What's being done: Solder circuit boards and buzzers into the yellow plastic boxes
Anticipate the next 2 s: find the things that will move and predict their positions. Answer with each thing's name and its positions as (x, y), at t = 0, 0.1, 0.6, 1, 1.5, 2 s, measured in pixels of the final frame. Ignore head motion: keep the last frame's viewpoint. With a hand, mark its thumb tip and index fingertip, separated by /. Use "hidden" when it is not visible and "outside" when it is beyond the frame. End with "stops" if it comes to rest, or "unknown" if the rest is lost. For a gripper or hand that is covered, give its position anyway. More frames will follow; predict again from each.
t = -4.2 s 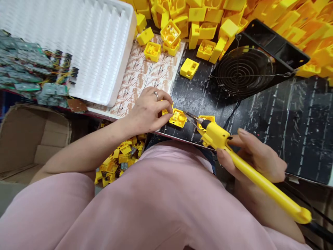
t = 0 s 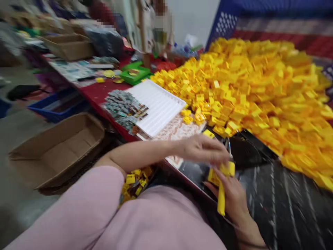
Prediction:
yellow soldering gun: (226, 169) (226, 168) (233, 170) (232, 170) (228, 168) (223, 164)
yellow plastic box: (208, 134) (208, 134) (210, 148) (207, 162) (209, 165) (209, 165)
yellow plastic box: (188, 119) (188, 119) (188, 119) (188, 119) (188, 119) (194, 132)
left hand: (224, 156)/(222, 161) (201, 133)/(204, 133) (214, 155)/(213, 147) (198, 160)/(204, 151) (205, 152)/(205, 141) (198, 145)/(195, 137)
right hand: (210, 179)/(212, 168) (209, 181)/(213, 170) (213, 179)/(219, 168) (210, 180)/(217, 169) (208, 182)/(215, 168) (208, 173)/(211, 163)

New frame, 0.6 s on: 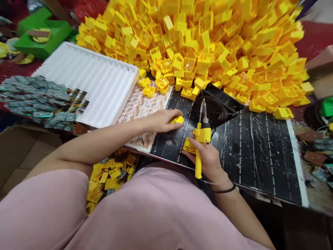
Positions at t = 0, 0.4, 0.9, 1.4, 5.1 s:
yellow soldering gun: (202, 135) (202, 135) (197, 136) (192, 133) hidden
yellow plastic box: (177, 120) (173, 139) stops
yellow plastic box: (149, 91) (149, 91) (149, 91) (159, 106) hidden
left hand: (184, 125)/(184, 116) (167, 137)/(174, 124) (174, 125)/(173, 113) (167, 119)/(163, 111) (183, 150)/(180, 134)
right hand: (185, 150)/(188, 139) (184, 152)/(188, 140) (181, 156)/(183, 141) (179, 147)/(179, 137) unknown

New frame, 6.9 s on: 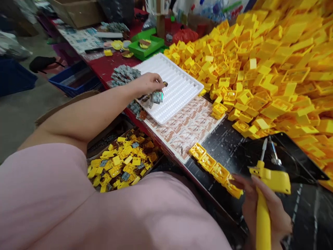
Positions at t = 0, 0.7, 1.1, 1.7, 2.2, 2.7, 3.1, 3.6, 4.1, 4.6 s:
yellow soldering gun: hidden (215, 141) (220, 142) (216, 144) (205, 127) (207, 127) (221, 132) (218, 146) (216, 146) (263, 168)
circuit board with wired buzzer: (157, 97) (178, 140) (177, 138) (178, 139) (184, 144) (181, 147) (185, 141) (182, 141) (187, 141) (188, 143)
circuit board with wired buzzer: hidden hidden hidden hidden hidden (183, 124) (173, 127) stops
left hand: (159, 84)/(161, 87) (183, 136)/(192, 130) (180, 139)/(176, 132) (183, 141)/(183, 136) (186, 136)/(184, 136) (186, 124)/(184, 124) (188, 144)/(182, 137) (183, 141)/(191, 140) (187, 145)/(188, 146) (190, 144)/(189, 144)

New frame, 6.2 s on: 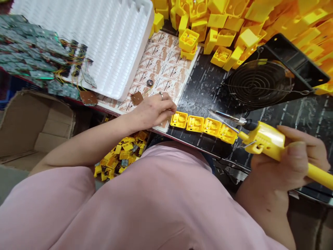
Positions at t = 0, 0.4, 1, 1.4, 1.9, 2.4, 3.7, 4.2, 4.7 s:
yellow soldering gun: (264, 140) (240, 131) (203, 135) (204, 135) (206, 135) (224, 134) hidden (204, 141) (217, 139)
left hand: (172, 112)/(173, 114) (170, 113)/(171, 114) (171, 112)/(171, 112) (171, 112)/(171, 112) (171, 111)/(170, 111) (170, 111)/(169, 111) (170, 118)/(169, 121) stops
right hand: (293, 144)/(288, 131) (270, 134)/(242, 119) (203, 145)/(208, 149) (207, 147)/(210, 149) (206, 143)/(211, 147) (223, 143)/(242, 134) unknown

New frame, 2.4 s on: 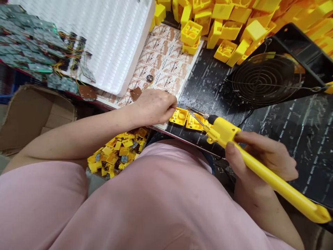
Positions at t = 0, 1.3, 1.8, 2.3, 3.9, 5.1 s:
yellow soldering gun: (224, 132) hidden (203, 139) (217, 137) (254, 127) (253, 123)
circuit board with wired buzzer: hidden (166, 114) hidden hidden (157, 110) hidden
circuit board with wired buzzer: (136, 93) (136, 93) (136, 93) (136, 93) (150, 88) hidden
left hand: (170, 108)/(169, 108) (169, 115)/(168, 118) (169, 116)/(167, 117) (170, 116)/(167, 118) (154, 89)/(158, 88) (173, 102)/(178, 107)

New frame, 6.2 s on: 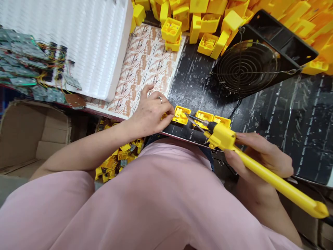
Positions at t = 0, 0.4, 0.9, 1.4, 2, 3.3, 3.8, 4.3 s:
yellow soldering gun: (222, 137) (209, 139) (207, 138) (224, 134) (217, 131) (215, 131) (233, 121) (250, 112)
yellow plastic box: (182, 115) (182, 115) (182, 115) (182, 115) (182, 115) (182, 115) (182, 115) (155, 114)
yellow plastic box: (166, 116) (166, 116) (166, 116) (166, 116) (166, 116) (166, 116) (166, 116) (133, 117)
left hand: (171, 112)/(171, 115) (170, 113)/(170, 116) (172, 112)/(170, 116) (172, 112)/(170, 115) (171, 110)/(172, 115) (174, 106)/(172, 111) (170, 91)/(171, 95) (140, 124)/(148, 108)
right hand: (220, 146)/(241, 135) (207, 150)/(218, 152) (206, 152)/(215, 153) (221, 144)/(229, 142) (217, 141)/(225, 132) (216, 141)/(226, 148) unknown

